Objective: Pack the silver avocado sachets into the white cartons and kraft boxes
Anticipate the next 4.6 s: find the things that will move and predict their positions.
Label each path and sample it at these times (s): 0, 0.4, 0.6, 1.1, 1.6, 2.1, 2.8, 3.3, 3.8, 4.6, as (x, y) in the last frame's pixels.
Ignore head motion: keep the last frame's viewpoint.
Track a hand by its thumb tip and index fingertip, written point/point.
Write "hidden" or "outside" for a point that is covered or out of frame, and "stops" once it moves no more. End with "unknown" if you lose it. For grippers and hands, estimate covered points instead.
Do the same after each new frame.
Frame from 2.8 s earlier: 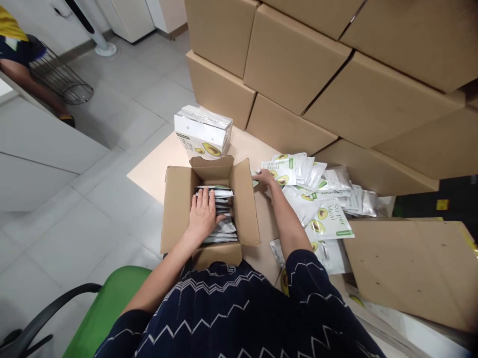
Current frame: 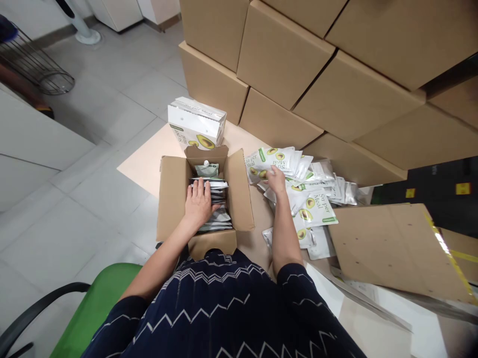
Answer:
silver avocado sachet: (261, 166) (276, 149) (236, 159) (208, 156) (206, 170) stops
silver avocado sachet: hidden hidden hidden (277, 159) (277, 159) (277, 159) (277, 159) (275, 159) (278, 172) (315, 192)
left hand: (217, 203)/(207, 181) (220, 188)/(206, 168) (220, 181)/(209, 162) (220, 184)/(211, 169) (220, 191)/(211, 176) (224, 195)/(216, 179) (219, 206)/(214, 189) (217, 206)/(212, 188) (211, 199)/(209, 188) (201, 208)/(206, 188)
right hand: (267, 171)/(265, 166) (293, 167)/(288, 162) (270, 166)/(262, 165) (231, 155)/(219, 156) (216, 165)/(213, 165) (208, 167)/(207, 168) (273, 160)/(293, 149) (275, 166)/(293, 153) (278, 186)/(279, 186) (315, 201)/(315, 189)

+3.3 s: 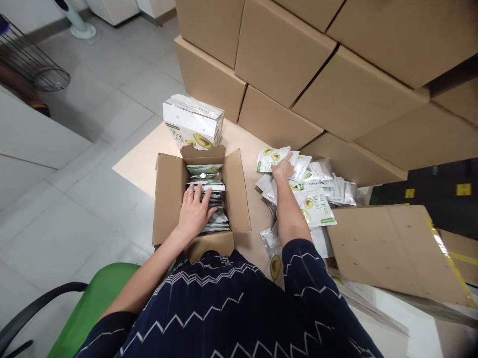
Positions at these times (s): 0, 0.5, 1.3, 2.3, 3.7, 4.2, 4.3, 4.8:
kraft cardboard box: (204, 202) (204, 202) (204, 202) (204, 202) (198, 199) stops
silver avocado sachet: (273, 159) (275, 173) (311, 199) (205, 218) hidden hidden hidden hidden
left hand: (213, 207)/(209, 189) (207, 200)/(206, 188) (197, 209)/(203, 189) (197, 199)/(204, 182) (159, 217)/(159, 217) (143, 195)/(147, 195) (143, 194)/(148, 194) (172, 195)/(162, 177)
right hand: (273, 165)/(292, 153) (276, 186)/(277, 186) (312, 205)/(313, 191) (218, 216)/(208, 219) (242, 196)/(242, 192) (247, 219)/(247, 218) (254, 194)/(253, 194) (227, 186)/(234, 170)

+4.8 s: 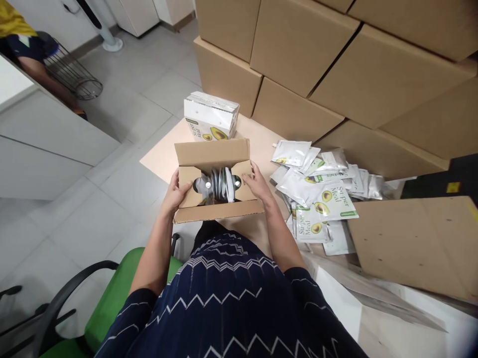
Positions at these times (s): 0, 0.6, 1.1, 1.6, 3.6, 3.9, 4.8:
kraft cardboard box: (217, 185) (217, 192) (218, 192) (216, 185) hidden (195, 131) (195, 131)
open white carton: (370, 313) (370, 313) (370, 313) (370, 313) (370, 313) (355, 297) (341, 246)
left hand: (193, 181)/(183, 166) (182, 180)/(183, 174) (181, 213)/(181, 178) (187, 196)/(181, 177) unknown
right hand: (243, 174)/(249, 160) (248, 179)/(244, 169) (255, 201)/(246, 177) (249, 191)/(247, 178) (243, 179)/(246, 165) (367, 300)/(386, 305) (369, 314)/(340, 297)

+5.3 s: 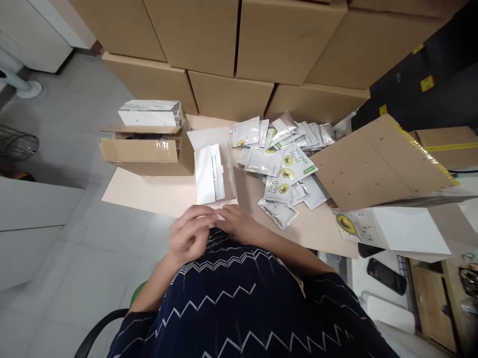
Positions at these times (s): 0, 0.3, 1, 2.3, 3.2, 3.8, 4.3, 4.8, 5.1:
open white carton: (214, 174) (211, 178) (216, 180) (217, 187) stops
silver avocado sachet: (264, 162) (264, 162) (264, 162) (292, 132) (225, 209) (235, 210) (235, 210) (235, 210) hidden
silver avocado sachet: (296, 162) (296, 162) (296, 162) (296, 162) (296, 162) (294, 162) (298, 162) (225, 188) (219, 206)
left hand: (208, 217)/(220, 211) (240, 208)/(241, 205) (222, 214)/(218, 206) (213, 216)/(220, 215) (221, 217)/(221, 205) (216, 215)/(221, 218) stops

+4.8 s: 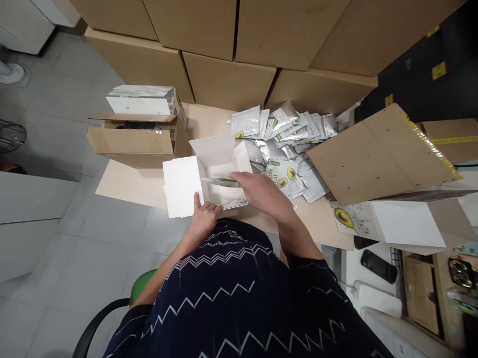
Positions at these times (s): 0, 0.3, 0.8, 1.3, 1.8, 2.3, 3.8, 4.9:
silver avocado sachet: (223, 182) (217, 199) (225, 204) (233, 203) (233, 203) hidden hidden hidden
silver avocado sachet: (285, 177) (285, 177) (285, 177) (285, 177) (299, 169) (223, 190) (233, 201) (233, 201)
silver avocado sachet: hidden hidden hidden hidden hidden (283, 184) (282, 178) (229, 173)
left hand: (214, 210)/(220, 212) (216, 210)/(220, 211) (219, 210)/(221, 201) (219, 209)/(224, 203) (219, 210)/(224, 206) (216, 210)/(224, 207) (216, 203)/(225, 200) (216, 201)/(222, 204)
right hand: (242, 185)/(230, 183) (222, 197)/(222, 201) (222, 207)/(221, 206) (268, 188)/(265, 195) (290, 179)/(295, 174) (237, 187)/(230, 189) (279, 191)/(284, 196) (254, 180)/(241, 176)

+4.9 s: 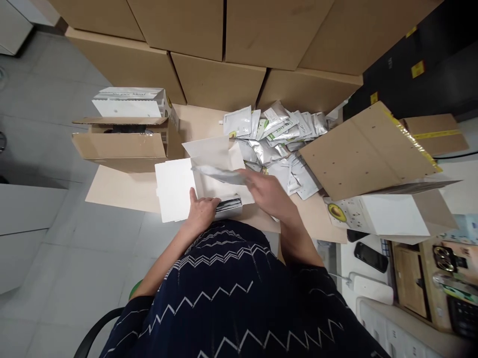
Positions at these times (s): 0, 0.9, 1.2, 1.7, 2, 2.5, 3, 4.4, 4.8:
silver avocado sachet: (223, 175) (223, 195) (226, 194) (226, 194) (226, 194) (226, 194) (226, 194) hidden hidden
silver avocado sachet: (280, 173) (280, 173) (280, 173) (276, 177) (276, 176) (281, 176) (243, 161) (218, 191) (221, 190)
left hand: (212, 204)/(218, 205) (212, 198)/(214, 186) (210, 199)/(216, 199) (212, 199)/(217, 201) (211, 199)/(217, 200) (211, 199)/(216, 201) (207, 202)/(218, 200) (228, 189)/(227, 189) unknown
right hand: (248, 182)/(235, 177) (217, 194)/(217, 195) (262, 174)/(259, 177) (275, 189)/(276, 191) (278, 190)/(279, 194) (278, 181)/(279, 182) (263, 178)/(257, 170) (220, 197)/(216, 192) (279, 192)/(283, 193)

